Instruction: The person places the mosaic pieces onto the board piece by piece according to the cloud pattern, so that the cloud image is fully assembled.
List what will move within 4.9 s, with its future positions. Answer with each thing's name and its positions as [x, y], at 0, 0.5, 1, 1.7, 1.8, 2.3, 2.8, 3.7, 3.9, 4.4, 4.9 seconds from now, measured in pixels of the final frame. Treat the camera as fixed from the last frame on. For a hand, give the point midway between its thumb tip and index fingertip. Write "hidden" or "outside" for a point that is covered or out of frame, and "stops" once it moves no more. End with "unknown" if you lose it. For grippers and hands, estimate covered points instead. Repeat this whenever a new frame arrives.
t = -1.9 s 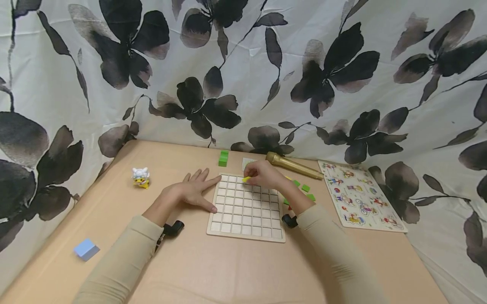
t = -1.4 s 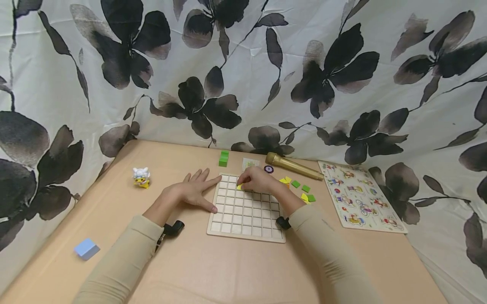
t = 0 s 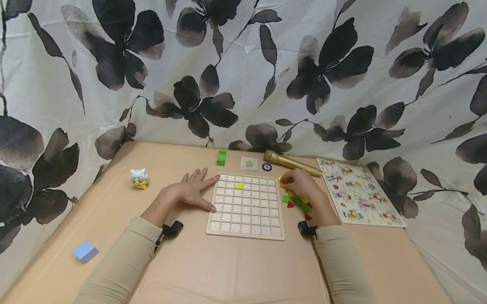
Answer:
orange square mosaic piece: [283, 185] [283, 186] [261, 166] [247, 186] stops
yellow triangle mosaic piece: [280, 179] [280, 179] [280, 179] [280, 179] [280, 179] [280, 179] [280, 179] [282, 179] [281, 180] [279, 174] [256, 183]
right hand: [281, 185] [281, 186] [260, 167] [247, 187] [247, 187] [249, 179] [276, 168] [279, 180] [280, 181] [276, 174] [254, 180]

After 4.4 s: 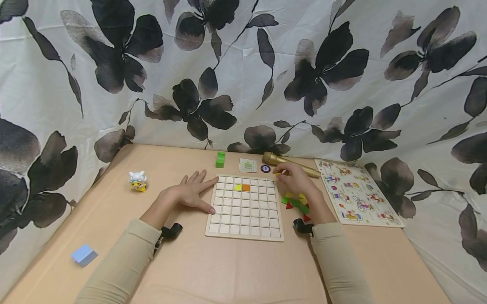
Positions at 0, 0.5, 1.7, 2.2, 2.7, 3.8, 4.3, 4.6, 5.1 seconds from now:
yellow triangle mosaic piece: [278, 176] [254, 185] [254, 189] stops
yellow triangle mosaic piece: [285, 179] [285, 179] [285, 179] [285, 179] [286, 179] [239, 180] [229, 192] stops
right hand: [274, 175] [252, 181] [257, 184] [281, 169] [282, 180] [238, 181] [228, 194] [227, 196] [245, 181]

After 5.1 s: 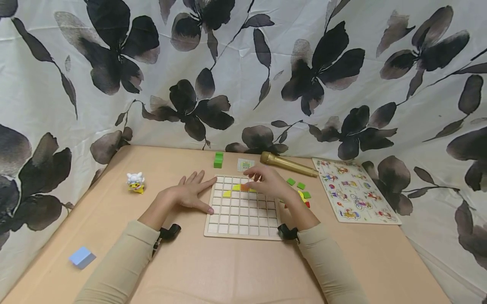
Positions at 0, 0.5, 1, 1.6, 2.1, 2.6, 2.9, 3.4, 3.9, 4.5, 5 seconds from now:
green square mosaic piece: [291, 182] [291, 182] [290, 181] [288, 182] [270, 173] [241, 181] [236, 189] [236, 193] stops
right hand: [243, 181] [279, 171] [288, 182] [288, 183] [268, 172] [241, 182] [236, 190] [234, 196] [248, 182] [289, 176] [298, 186]

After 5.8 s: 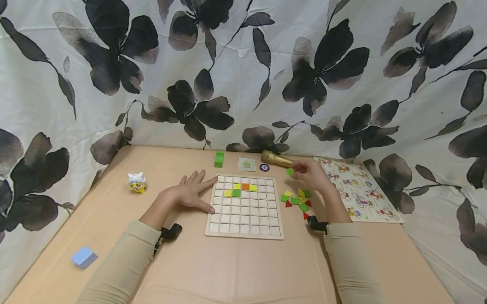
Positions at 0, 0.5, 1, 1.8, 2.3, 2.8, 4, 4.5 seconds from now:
green square mosaic piece: [291, 171] [261, 172] [244, 188] [245, 194] stops
green square mosaic piece: [307, 193] [307, 193] [307, 193] [307, 193] [307, 193] [307, 193] [291, 171] [262, 181]
right hand: [290, 172] [261, 173] [245, 190] [245, 193] [275, 177] [303, 188] [292, 171] [263, 181]

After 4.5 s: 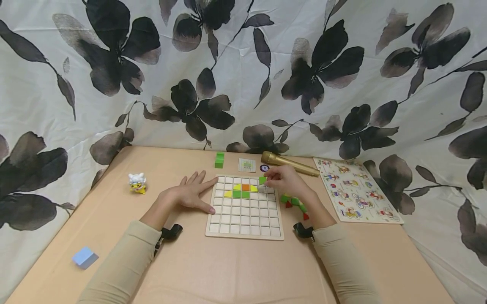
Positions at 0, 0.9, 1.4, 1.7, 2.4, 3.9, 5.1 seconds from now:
green square mosaic piece: [263, 181] [254, 195] stops
yellow triangle mosaic piece: [288, 194] [288, 194] [288, 194] [288, 194] [288, 194] [263, 197] [262, 196]
right hand: [263, 182] [253, 197] [270, 180] [284, 185] [283, 199] [260, 194] [288, 180]

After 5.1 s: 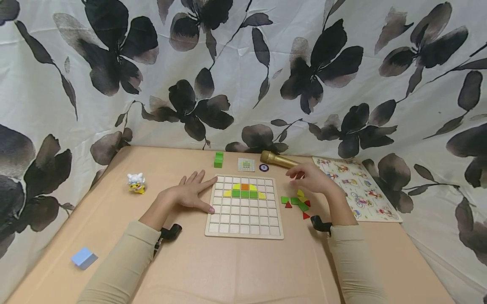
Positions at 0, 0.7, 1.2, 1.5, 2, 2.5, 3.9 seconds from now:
yellow triangle mosaic piece: [300, 193] [300, 193] [295, 187] [278, 182] [236, 189] [226, 197] [228, 201]
right hand: [288, 180] [298, 192] [294, 186] [277, 182] [236, 191] [224, 200] [266, 187]

